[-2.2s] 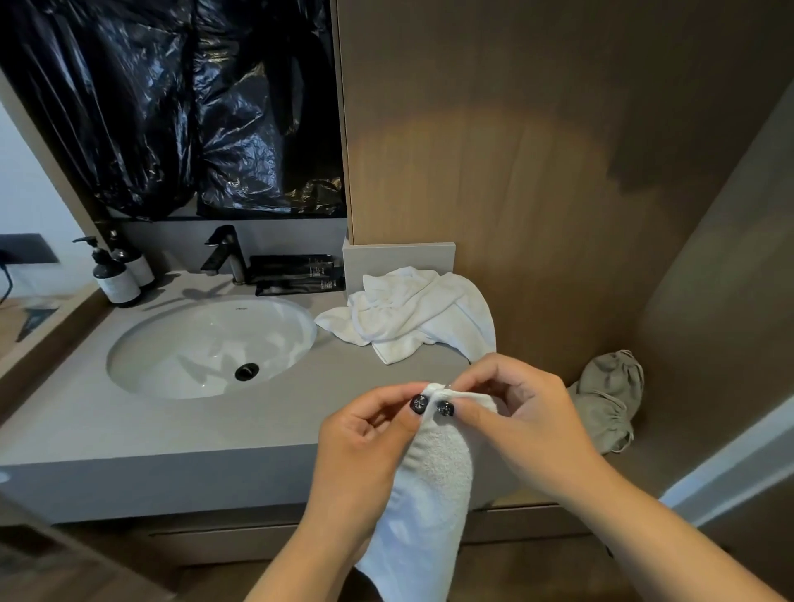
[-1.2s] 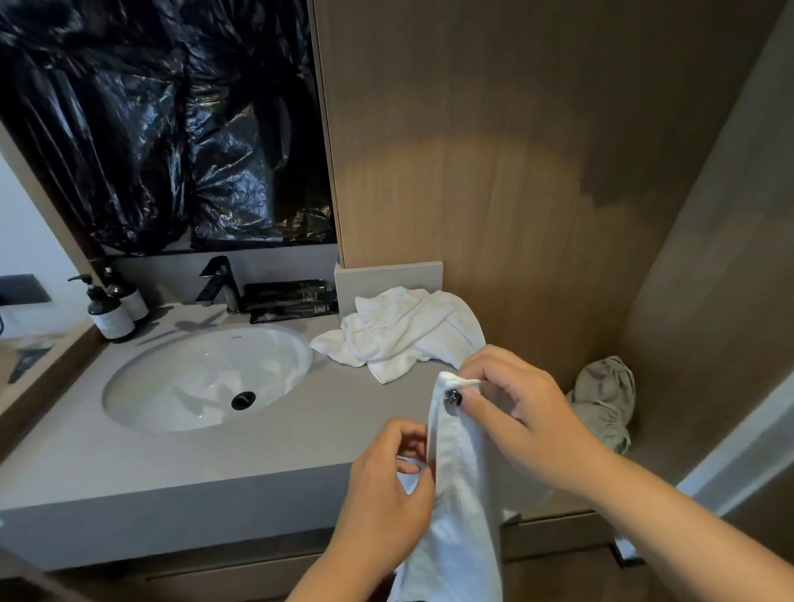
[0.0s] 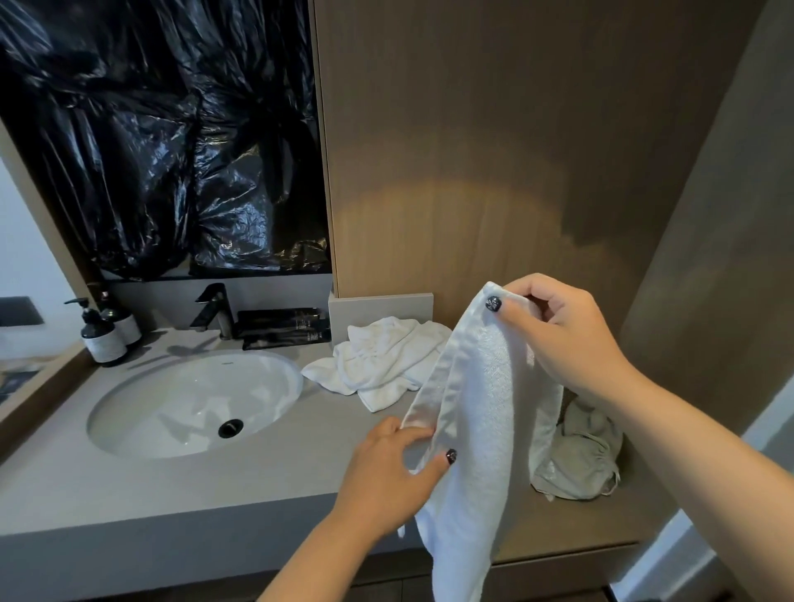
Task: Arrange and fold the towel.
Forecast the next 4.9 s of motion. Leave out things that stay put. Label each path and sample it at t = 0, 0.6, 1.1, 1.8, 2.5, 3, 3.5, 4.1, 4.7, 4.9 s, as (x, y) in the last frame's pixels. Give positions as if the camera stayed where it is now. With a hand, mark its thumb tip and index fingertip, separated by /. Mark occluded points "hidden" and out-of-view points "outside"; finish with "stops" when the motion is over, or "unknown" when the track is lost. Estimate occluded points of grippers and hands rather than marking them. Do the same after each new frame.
white hand towel: (478, 428) (498, 457) (510, 459) (482, 455) (466, 477) (423, 451) (371, 401) (369, 393) stops
left hand: (451, 455)/(444, 436) (420, 454)/(419, 465) (455, 493)/(448, 505) (383, 442)/(352, 475) (328, 432)/(331, 437) (305, 401)/(297, 400) (281, 352)/(274, 352) (311, 362)/(303, 348) (344, 372)/(328, 350) (332, 372)/(321, 356)
right hand: (495, 302)/(493, 312) (535, 297)/(533, 296) (541, 302)/(536, 295) (579, 325)/(572, 321) (571, 389)/(562, 372) (510, 374)/(510, 362) (443, 337)/(444, 326) (412, 339)/(416, 312) (392, 355)/(407, 331) (403, 344)/(422, 326)

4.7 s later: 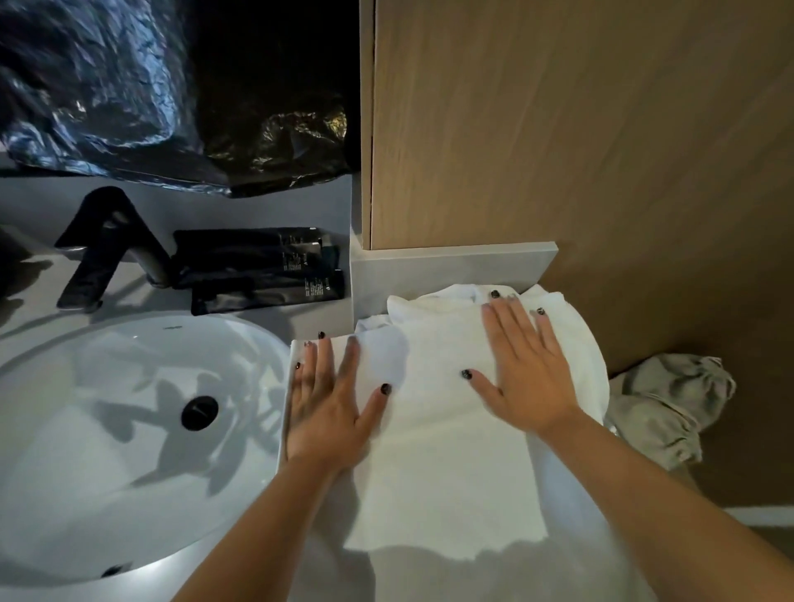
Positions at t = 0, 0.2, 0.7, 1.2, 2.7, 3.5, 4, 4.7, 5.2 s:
white hand towel: (447, 459) (448, 465) (450, 463) (453, 479) (486, 546) (462, 555) (445, 550) outside outside
left hand: (380, 388)/(347, 337) (360, 391)/(334, 343) (384, 461)/(371, 405) (357, 498)/(341, 436) outside outside outside outside outside
right hand: (468, 363)/(492, 309) (493, 347)/(520, 302) (419, 482)/(415, 425) (428, 519)/(422, 459) outside outside outside outside outside

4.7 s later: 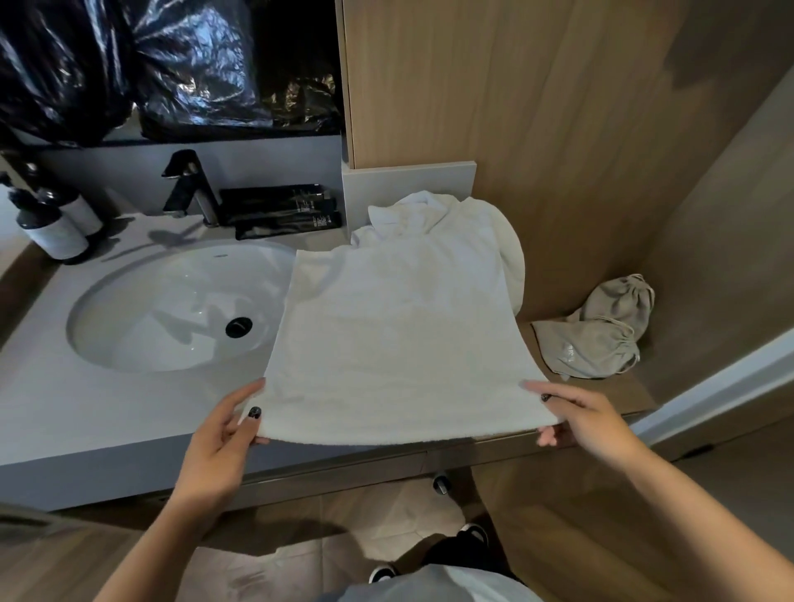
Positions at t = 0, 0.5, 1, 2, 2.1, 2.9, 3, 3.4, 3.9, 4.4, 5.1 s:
white hand towel: (403, 341) (397, 333) (402, 346) (403, 327) (402, 331) (404, 306) (408, 298) (417, 294) (370, 389) (389, 357) (396, 350)
left hand: (256, 411)/(268, 382) (257, 424)/(272, 418) (243, 376)/(257, 373) (289, 294)/(293, 304) (292, 296)/(297, 304) (287, 282)/(296, 287) (285, 281)/(294, 286) (283, 284)/(293, 286) (229, 341)/(214, 336) (277, 324)/(264, 320) (354, 351)/(342, 328)
right hand: (547, 401)/(525, 383) (547, 388)/(540, 371) (567, 340)/(561, 331) (492, 277)/(493, 287) (490, 279)/(490, 286) (497, 255)/(492, 255) (505, 241)/(498, 251) (546, 251)/(536, 251) (517, 320)/(520, 309) (487, 288)/(488, 277) (382, 340)/(370, 321)

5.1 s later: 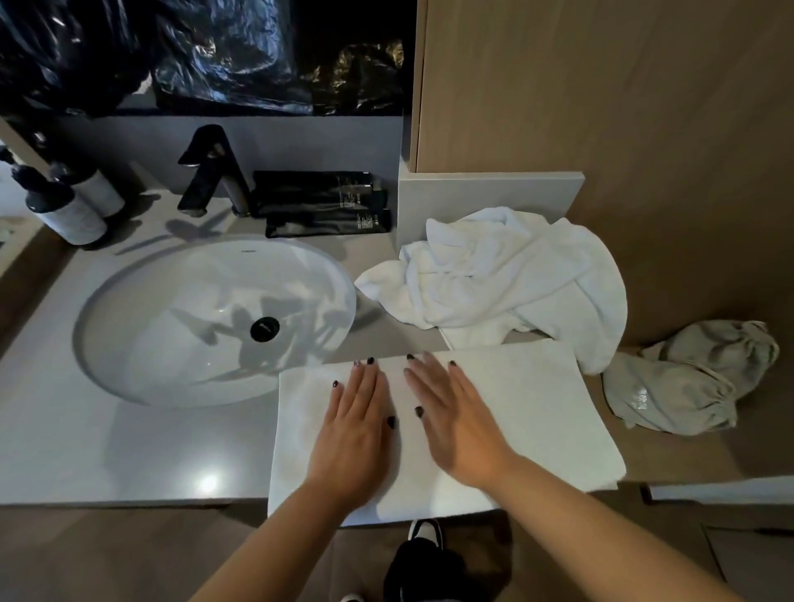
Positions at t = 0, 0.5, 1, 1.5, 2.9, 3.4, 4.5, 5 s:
white hand towel: (440, 428) (438, 433) (437, 434) (437, 434) (437, 434) (437, 434) (414, 422) (419, 400)
left hand: (387, 418)/(377, 379) (376, 415)/(349, 361) (368, 410)/(329, 359) (361, 413)/(333, 359) (363, 544)/(350, 450) (323, 551)/(341, 471) (262, 479)/(290, 460) (279, 389)/(279, 397)
right hand: (424, 410)/(411, 375) (444, 408)/(453, 355) (487, 377)/(512, 336) (470, 402)/(484, 349) (386, 527)/(391, 450) (401, 504)/(388, 447) (571, 474)/(548, 444) (563, 390)/(572, 402)

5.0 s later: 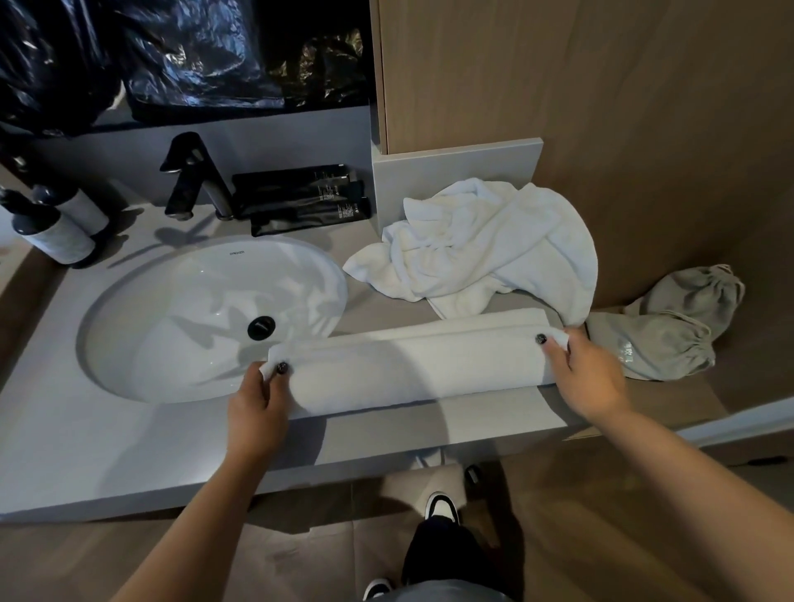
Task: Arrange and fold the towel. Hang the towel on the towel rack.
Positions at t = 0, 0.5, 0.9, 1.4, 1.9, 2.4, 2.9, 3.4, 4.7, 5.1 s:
white hand towel: (416, 364) (422, 380) (419, 377) (423, 372) (425, 375) (419, 375) (419, 375) (423, 370) (377, 418) hidden
left hand: (283, 368)/(285, 377) (287, 378)/(281, 381) (284, 376)/(281, 388) (325, 369)/(323, 342) (364, 374)/(353, 341) (326, 387)/(319, 350) (330, 381)/(326, 343) (426, 358)/(412, 342) (349, 452)/(357, 392) unknown
right hand: (546, 336)/(557, 349) (547, 340)/(563, 345) (541, 328)/(562, 343) (534, 322)/(554, 337) (405, 392)/(404, 354) (500, 356)/(532, 309) (506, 356)/(534, 306) (494, 386)/(528, 362) (369, 414)/(406, 335) unknown

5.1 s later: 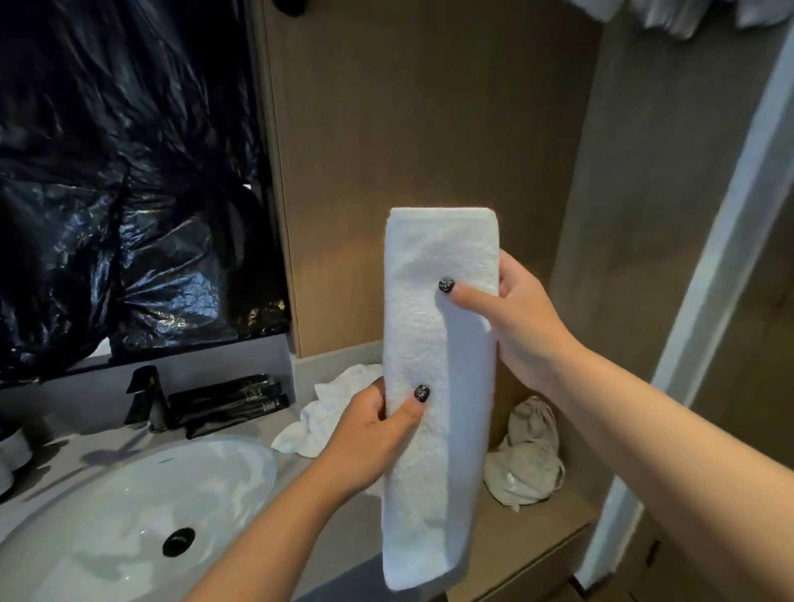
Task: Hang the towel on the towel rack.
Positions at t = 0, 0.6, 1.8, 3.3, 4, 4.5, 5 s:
white hand towel: (438, 391) (696, 147) outside outside outside outside outside
left hand: (424, 391)/(430, 377) (711, 64)/(649, 81) outside outside outside outside outside
right hand: (439, 285)/(447, 253) (728, 35)/outside outside outside outside outside outside

